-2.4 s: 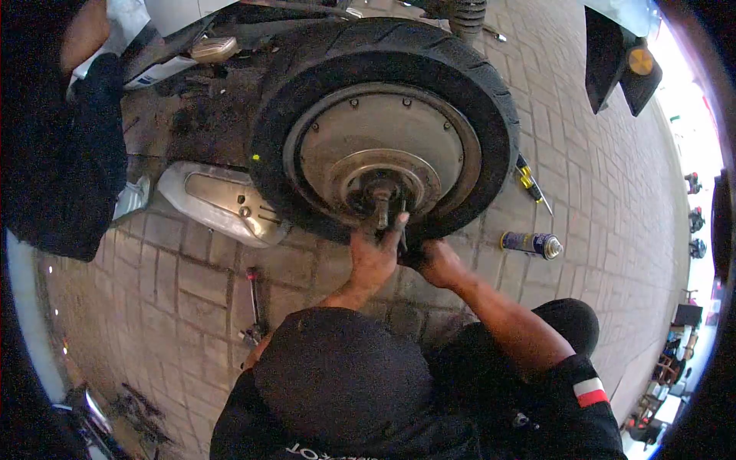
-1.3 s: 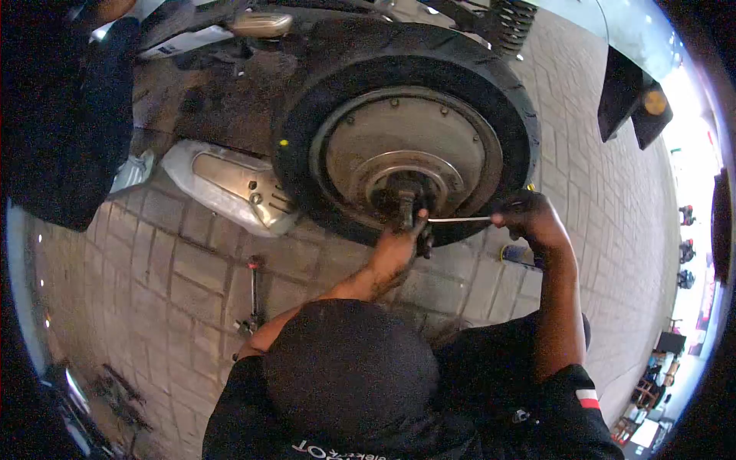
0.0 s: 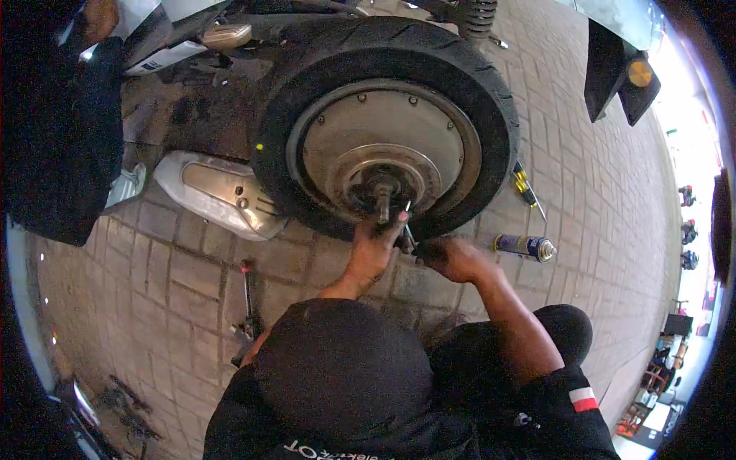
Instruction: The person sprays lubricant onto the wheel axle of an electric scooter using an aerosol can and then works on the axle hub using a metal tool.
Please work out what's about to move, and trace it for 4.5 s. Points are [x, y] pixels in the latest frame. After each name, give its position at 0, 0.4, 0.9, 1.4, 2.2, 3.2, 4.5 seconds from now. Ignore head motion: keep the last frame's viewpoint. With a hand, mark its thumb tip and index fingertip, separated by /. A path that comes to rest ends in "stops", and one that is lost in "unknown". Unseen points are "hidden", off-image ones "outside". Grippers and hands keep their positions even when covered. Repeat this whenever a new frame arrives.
silver L-shaped hex key: [409, 236] [404, 238] [402, 233] [430, 226] [362, 190] [409, 235] [402, 235]
left hand: [408, 217]/[402, 218] [401, 215]/[397, 220] [406, 213]/[400, 209] [404, 220]/[397, 209] [399, 223]/[404, 227] [405, 212]/[396, 204] [405, 215]/[398, 210]
right hand: [423, 261]/[422, 250] [401, 258]/[398, 248] [384, 260]/[381, 244] [448, 241]/[452, 234] [377, 170]/[390, 152] [421, 259]/[420, 249] [401, 265]/[399, 254]

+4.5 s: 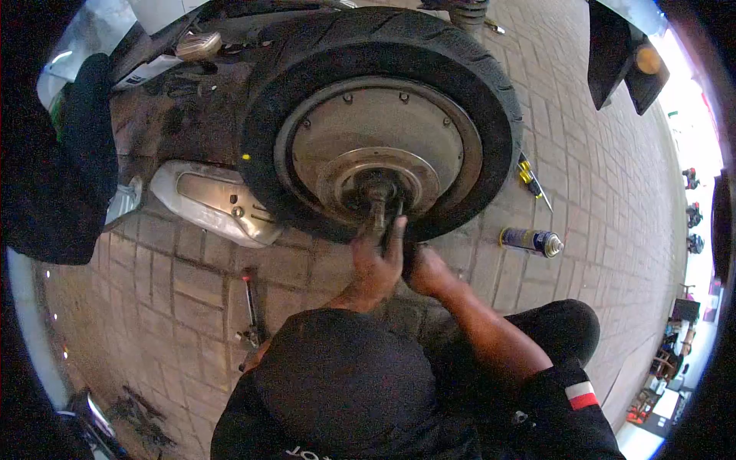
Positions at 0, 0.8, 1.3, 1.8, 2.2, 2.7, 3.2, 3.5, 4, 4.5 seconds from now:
silver L-shaped hex key: [401, 239] [400, 239] [402, 241] [421, 233] [426, 197] [408, 190] [398, 195] [405, 244] [397, 239] [398, 237]
left hand: [402, 220]/[395, 214] [402, 228]/[398, 220] [405, 222]/[398, 213] [409, 221]/[399, 208] [397, 214]/[404, 218] [388, 225]/[398, 221] [390, 231]/[396, 236] [386, 228]/[389, 230] [396, 222]/[391, 216] [397, 224]/[393, 214]
right hand: [402, 269]/[399, 256] [383, 266]/[378, 248] [389, 265]/[384, 248] [429, 255]/[430, 243] [457, 170]/[453, 137] [374, 124]/[395, 113] [398, 167]/[411, 145] [437, 262]/[436, 247] [396, 267]/[395, 258] [375, 272]/[373, 253]

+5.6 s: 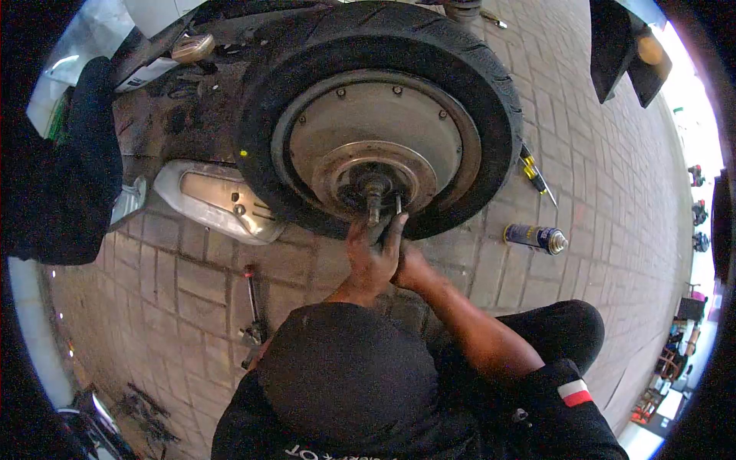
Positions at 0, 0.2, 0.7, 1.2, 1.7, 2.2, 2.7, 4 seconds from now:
silver L-shaped hex key: [399, 233] [397, 235] [398, 234] [421, 230] [448, 195] [358, 180] [351, 178] [408, 256]
left hand: [402, 220]/[398, 214] [399, 217]/[393, 211] [403, 213]/[394, 207] [403, 214]/[386, 195] [392, 204]/[401, 216] [383, 214]/[393, 216] [384, 222]/[391, 226] [404, 301]/[416, 296]
right hand: [379, 261]/[375, 241] [374, 261]/[370, 240] [383, 257]/[379, 240] [432, 244]/[437, 236] [487, 174]/[491, 173] [326, 159]/[346, 137] [335, 177]/[344, 160] [404, 245]/[415, 234]

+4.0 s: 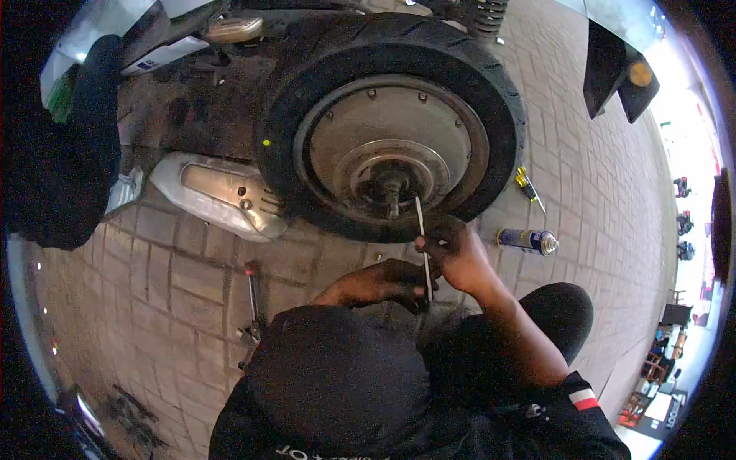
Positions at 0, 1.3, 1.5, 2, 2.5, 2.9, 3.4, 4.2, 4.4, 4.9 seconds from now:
silver L-shaped hex key: [424, 250] [408, 250] [413, 249] [410, 248] [412, 251] [417, 250] [420, 244] [426, 266] [415, 270] [418, 230]
left hand: [422, 291]/[430, 287] [409, 275]/[414, 271] [407, 270]/[409, 270] [413, 266]/[409, 264] [414, 270]/[415, 267] [417, 257]/[419, 251] [418, 251]/[422, 247] [423, 275]/[424, 266] [421, 281]/[420, 266] [414, 217]/[402, 208]
right hand: [422, 239]/[429, 230] [414, 235]/[413, 237] [418, 284]/[420, 292] [412, 292]/[410, 311] [415, 304]/[423, 308] [449, 286]/[406, 287] [445, 278]/[422, 282] [446, 272]/[447, 258] [444, 280]/[436, 264] [430, 252]/[428, 246]

